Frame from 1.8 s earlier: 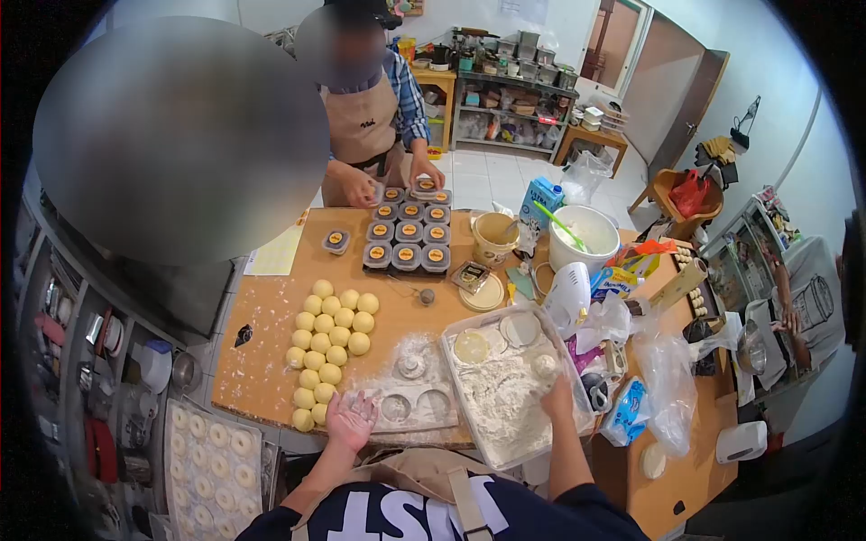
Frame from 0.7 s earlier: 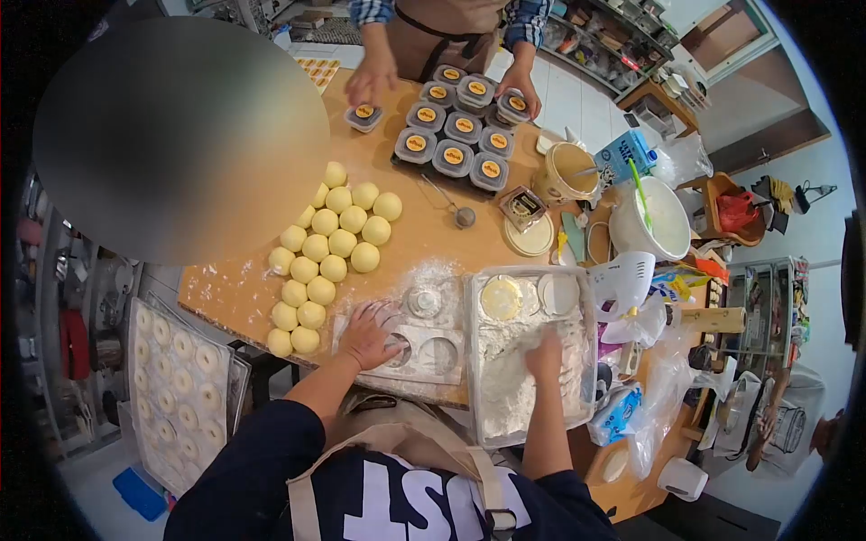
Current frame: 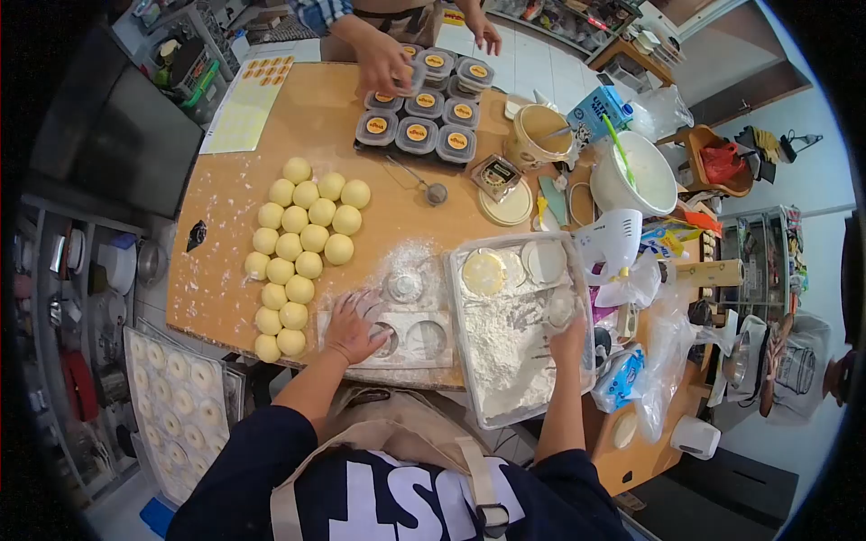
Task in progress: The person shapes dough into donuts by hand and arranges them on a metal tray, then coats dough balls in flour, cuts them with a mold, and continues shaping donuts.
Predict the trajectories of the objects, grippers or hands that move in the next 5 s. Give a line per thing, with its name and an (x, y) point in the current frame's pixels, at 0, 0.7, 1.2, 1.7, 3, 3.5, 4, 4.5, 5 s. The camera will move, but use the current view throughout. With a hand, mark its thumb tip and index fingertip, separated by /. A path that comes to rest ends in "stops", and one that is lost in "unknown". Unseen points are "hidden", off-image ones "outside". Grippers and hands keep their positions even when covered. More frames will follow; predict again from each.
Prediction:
pale yellow dough ball: (256, 265) (256, 265) (256, 265) (256, 265) (424, 303) (481, 351) (483, 349) (499, 336) (505, 329)
left hand: (388, 333)/(383, 306) (387, 333)/(385, 306) (388, 333)/(385, 306) (357, 359)/(349, 324) (330, 372)/(326, 323) (360, 383)/(357, 316) (361, 380)/(356, 313) (361, 380)/(354, 322) unknown
right hand: (547, 325)/(575, 307) (554, 323)/(560, 298) (555, 329)/(575, 306) (363, 298)/(356, 267) (411, 327)/(430, 287) (497, 400)/(510, 369) (487, 377)/(476, 350) (513, 376)/(525, 349) (501, 356)/(493, 331)

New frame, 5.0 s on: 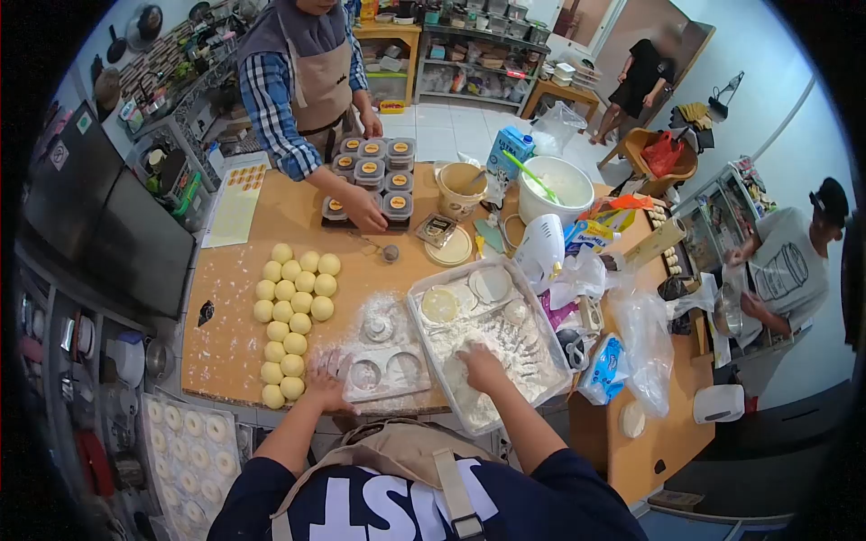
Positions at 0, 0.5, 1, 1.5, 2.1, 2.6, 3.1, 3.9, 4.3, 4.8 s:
pale yellow dough ball: (472, 349) (522, 333) stops
pale yellow dough ball: (264, 311) (264, 311) (264, 311) (264, 311) (264, 311) (261, 309) (263, 309) (312, 306) (483, 374) (463, 371)
right hand: (474, 372)/(461, 352) (527, 344)/(532, 320) (477, 398)/(465, 380) (541, 325)/(537, 310) (430, 337)/(426, 313) (263, 319)/(253, 313) (267, 321)/(255, 312) (305, 317)/(300, 289) (476, 383)/(479, 361) (466, 401)/(451, 372)

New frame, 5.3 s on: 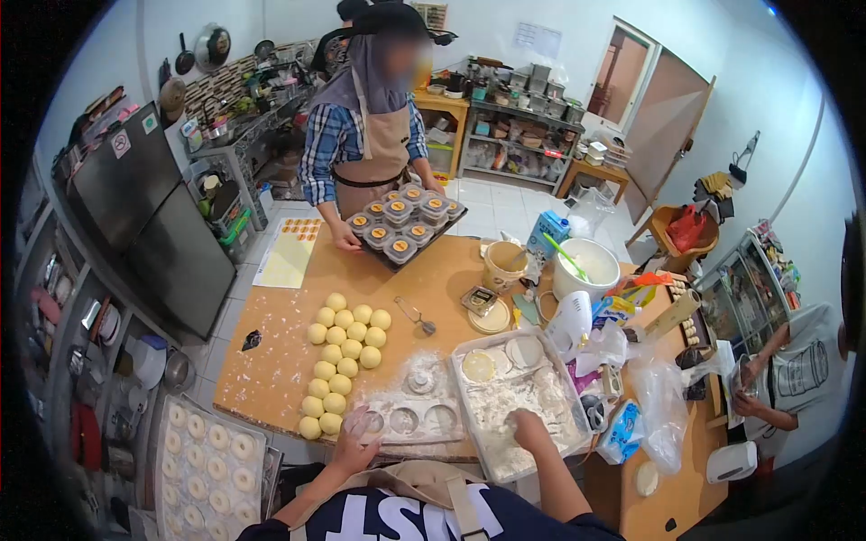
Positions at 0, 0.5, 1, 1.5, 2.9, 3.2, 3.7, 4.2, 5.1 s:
pale yellow dough ball: (516, 421) (518, 435) (516, 437) (524, 426) (537, 420) (561, 418) stops
left hand: (380, 442)/(374, 417) (400, 442)/(398, 417) (394, 445)/(392, 420) stops
right hand: (518, 430)/(509, 420) (516, 450)/(512, 430) (516, 448)/(514, 428) (520, 448)/(520, 427) (531, 439)/(525, 420) (556, 427)/(558, 412) (557, 426)/(566, 407) (509, 461)/(498, 449) (507, 457)/(502, 445)

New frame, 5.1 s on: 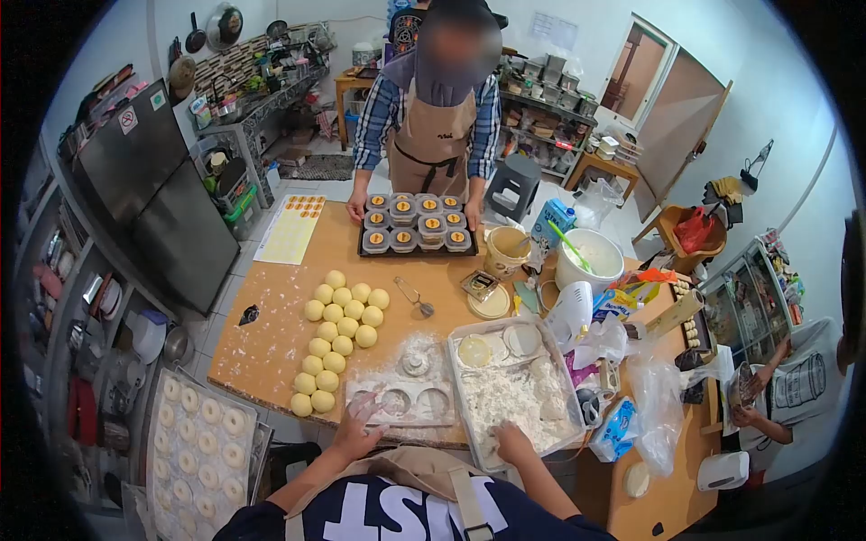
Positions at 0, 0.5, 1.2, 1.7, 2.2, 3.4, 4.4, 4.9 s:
left hand: (384, 430)/(384, 406) (383, 425)/(382, 401) (378, 417)/(373, 395) (375, 418)/(371, 395) (373, 422)/(370, 401) (321, 397)/(314, 372) (238, 400)/(225, 380) (226, 404)/(212, 385)
right hand: (498, 446)/(494, 434) (540, 416)/(538, 400) (516, 411)/(521, 398) (515, 422)/(510, 411) (509, 433)/(504, 417) (472, 380)/(475, 368) (313, 316)/(302, 305) (316, 316)/(306, 302)

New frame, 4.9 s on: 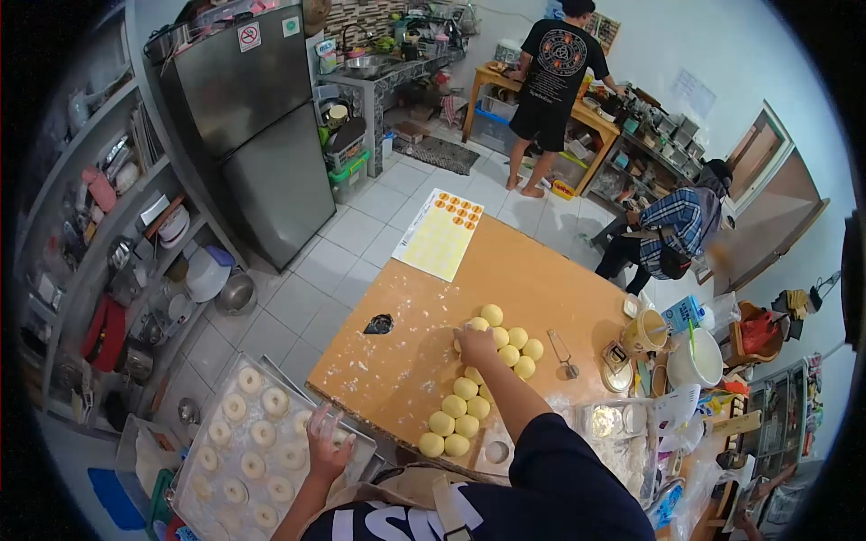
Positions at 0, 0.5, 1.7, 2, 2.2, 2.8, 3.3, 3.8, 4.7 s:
pale yellow dough ball: (463, 338) (485, 336) (584, 473) (603, 492) (607, 484) (582, 494) (633, 487) (623, 491) hidden
left hand: (350, 438)/(339, 417) (386, 434)/(378, 410) (542, 486)/(556, 466) (535, 487)/(547, 467) (539, 485)/(551, 464) (545, 486)/(561, 466) (539, 488)/(552, 468) (541, 489)/(555, 468) (502, 480)/(511, 458)
right hand: (467, 352)/(457, 333) (483, 355)/(487, 327) (582, 492)/(579, 474) (581, 496)/(576, 486) (609, 490)/(606, 481) (588, 501)/(588, 487) (631, 495)/(634, 483) (617, 500)/(619, 489) (641, 477)/(640, 467)

